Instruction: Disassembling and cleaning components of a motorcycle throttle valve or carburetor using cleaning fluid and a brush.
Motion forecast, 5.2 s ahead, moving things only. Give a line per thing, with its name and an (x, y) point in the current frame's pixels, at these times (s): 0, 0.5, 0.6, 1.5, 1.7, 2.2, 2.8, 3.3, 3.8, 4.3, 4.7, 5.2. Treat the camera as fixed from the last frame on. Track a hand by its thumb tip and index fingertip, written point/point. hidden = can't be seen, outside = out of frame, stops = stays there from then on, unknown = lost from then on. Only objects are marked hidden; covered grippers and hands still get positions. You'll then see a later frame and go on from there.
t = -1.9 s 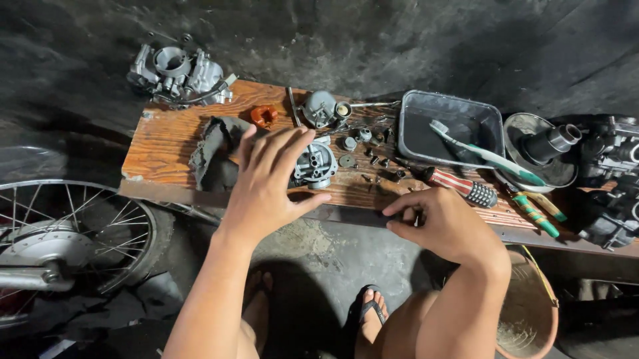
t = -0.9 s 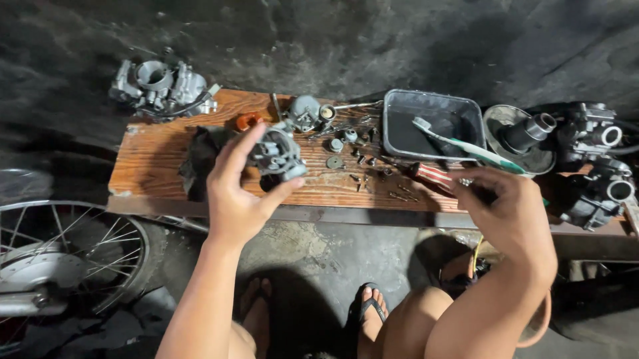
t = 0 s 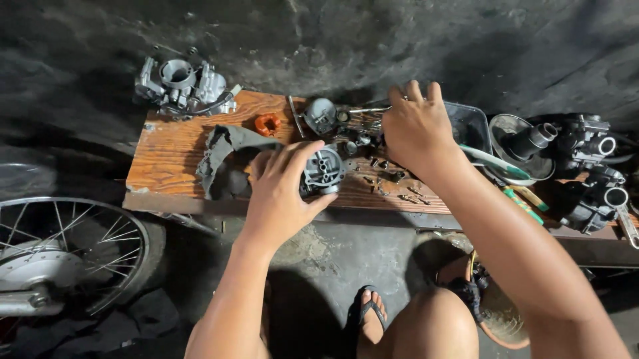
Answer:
green and white toothbrush: (483, 157) (483, 157) (483, 157) (483, 157) (483, 157) (483, 157) (497, 155) (486, 144) (498, 143) (502, 152) stops
tiny metal float needle: hidden hidden hidden (429, 135) (432, 142) (448, 144) (432, 126) (438, 126) (442, 118) (441, 122) (440, 126) (446, 122)
left hand: (333, 198)/(322, 143) (333, 198)/(330, 147) (334, 197)/(332, 145) (344, 201)/(340, 144) (372, 190)/(361, 150) (444, 149)/(450, 146) (430, 128)/(427, 125) (434, 130)/(434, 126) (441, 123)/(435, 114) (437, 128)/(426, 113) (439, 130)/(430, 116) (444, 127)/(441, 116)
right hand: (399, 133)/(399, 133) (390, 133)/(393, 136) (392, 135)/(395, 134) (434, 133)/(430, 135) (436, 142)/(433, 144) (450, 147)/(449, 149) (420, 137)/(421, 135) (473, 146)/(469, 142) (492, 141)/(485, 147) (499, 152)/(493, 155) (494, 156)/(492, 156) (501, 153)/(498, 154)

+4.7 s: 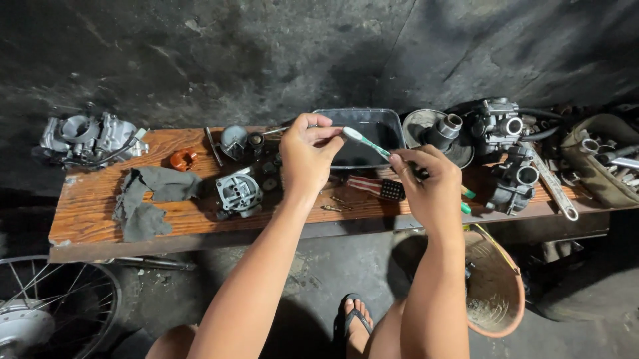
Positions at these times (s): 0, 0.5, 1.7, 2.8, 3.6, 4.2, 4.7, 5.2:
gray cloth rag: (147, 198) (147, 198) (147, 198) (147, 198) (147, 198) (153, 188) (132, 206) (117, 219)
tiny metal float needle: (343, 135) (346, 130) (347, 131) (354, 139) (286, 162) (219, 184) (139, 212) (121, 213)
left hand: (343, 139)/(331, 127) (346, 135)/(341, 126) (343, 134)/(342, 113) (349, 141)/(355, 125) (186, 160)/(179, 147) (154, 204)/(127, 190) (113, 210)/(106, 206) (105, 224)/(109, 221)
right hand: (392, 156)/(392, 157) (397, 153)/(397, 154) (396, 154)/(397, 154) (359, 143)/(358, 142) (326, 160)/(325, 156) (223, 189)/(223, 184) (145, 212)/(145, 210) (112, 217)/(108, 218)

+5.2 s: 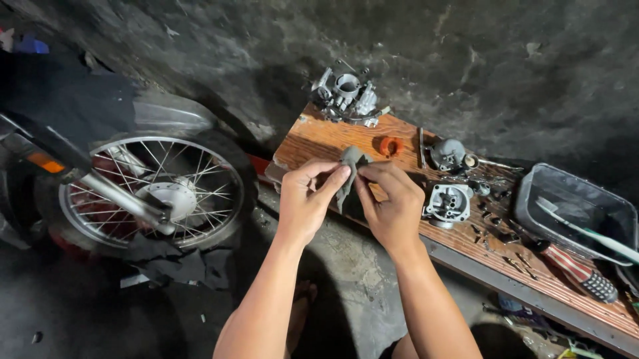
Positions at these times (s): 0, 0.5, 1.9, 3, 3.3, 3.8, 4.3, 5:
tiny metal float needle: (365, 171) (352, 165) hidden hidden hidden hidden hidden (355, 169)
left hand: (350, 173)/(347, 171) (337, 167)/(329, 157) (345, 172)/(350, 171) (346, 168)/(348, 175) (340, 165)/(345, 173) (350, 170)/(351, 181) (350, 169)/(351, 174) (351, 169)/(353, 166)
right hand: (359, 170)/(357, 170) (355, 168)/(355, 169) (361, 173)/(358, 164) (354, 178)/(356, 171) (354, 178)/(357, 171) (361, 172)/(372, 165) (355, 177)/(361, 165) (357, 172)/(359, 161)

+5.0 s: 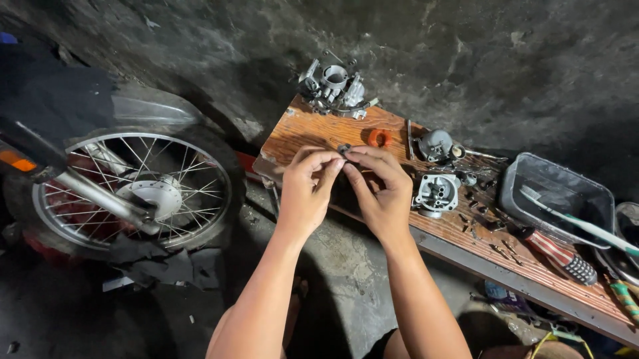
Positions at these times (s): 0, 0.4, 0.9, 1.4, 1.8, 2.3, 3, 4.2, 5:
orange carburetor float: (379, 138) (379, 138) (379, 138) (379, 138) (384, 140) (430, 171) (429, 187) (441, 194) (443, 198)
tiny metal float needle: (344, 161) (344, 159) (384, 175) (428, 193) (467, 209) (449, 193) (451, 190) (464, 198) (470, 197)
left hand: (340, 161)/(342, 157) (341, 160)/(341, 157) (351, 156)/(349, 142) (395, 152)/(387, 125) (392, 151)/(379, 131) (437, 185)/(436, 162) (437, 201)/(434, 174) (447, 208)/(443, 189) (454, 214)/(448, 195)
right hand: (346, 163)/(348, 152) (346, 165)/(344, 159) (371, 179)/(364, 184) (421, 210)/(421, 209) (469, 213)/(469, 215) (452, 200)/(455, 191) (454, 196)/(482, 187) (461, 198)/(494, 187) (474, 198)/(497, 189)

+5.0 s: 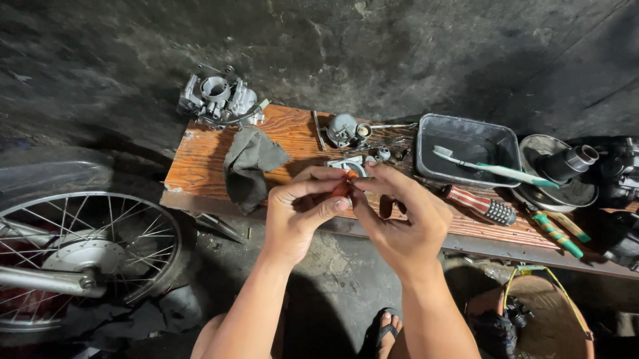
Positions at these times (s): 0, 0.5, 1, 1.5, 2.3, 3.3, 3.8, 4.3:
left hand: (351, 201)/(344, 182) (352, 205)/(343, 185) (354, 202)/(346, 186) (356, 203)/(345, 182) (354, 199)/(348, 187) (356, 195)/(356, 185) (347, 192)/(353, 171) (343, 190)/(352, 174)
right hand: (359, 181)/(368, 169) (360, 180)/(368, 166) (360, 180)/(372, 171) (360, 177)/(361, 176) (351, 182)/(358, 175) (364, 185)/(364, 176) (361, 189)/(364, 184) (364, 180)/(358, 165)

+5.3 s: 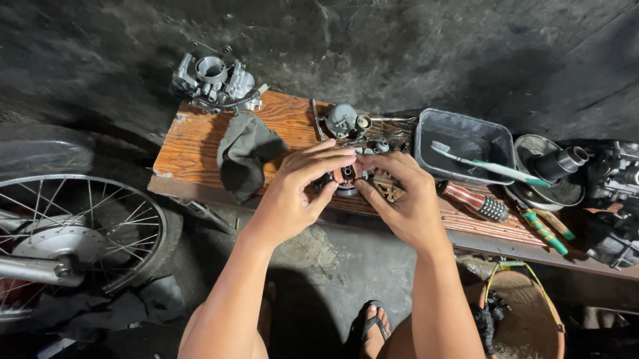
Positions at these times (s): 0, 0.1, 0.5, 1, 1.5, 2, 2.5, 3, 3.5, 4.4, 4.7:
left hand: (337, 183)/(357, 158) (338, 182)/(357, 158) (338, 183)/(357, 158) (337, 181)/(356, 155) (335, 181)/(356, 158) (337, 182)/(353, 154) (342, 154)/(345, 141) (330, 148)/(334, 138) (317, 143)/(319, 135) (319, 142)/(325, 137) (315, 141)/(319, 136)
right hand: (354, 179)/(359, 159) (353, 179)/(359, 159) (357, 179)/(359, 161) (358, 178)/(359, 164) (358, 178)/(357, 160) (416, 176)/(417, 160) (403, 209)/(403, 201) (415, 192)/(415, 182) (389, 168)/(386, 163) (391, 156)/(389, 157) (386, 150)/(385, 138)

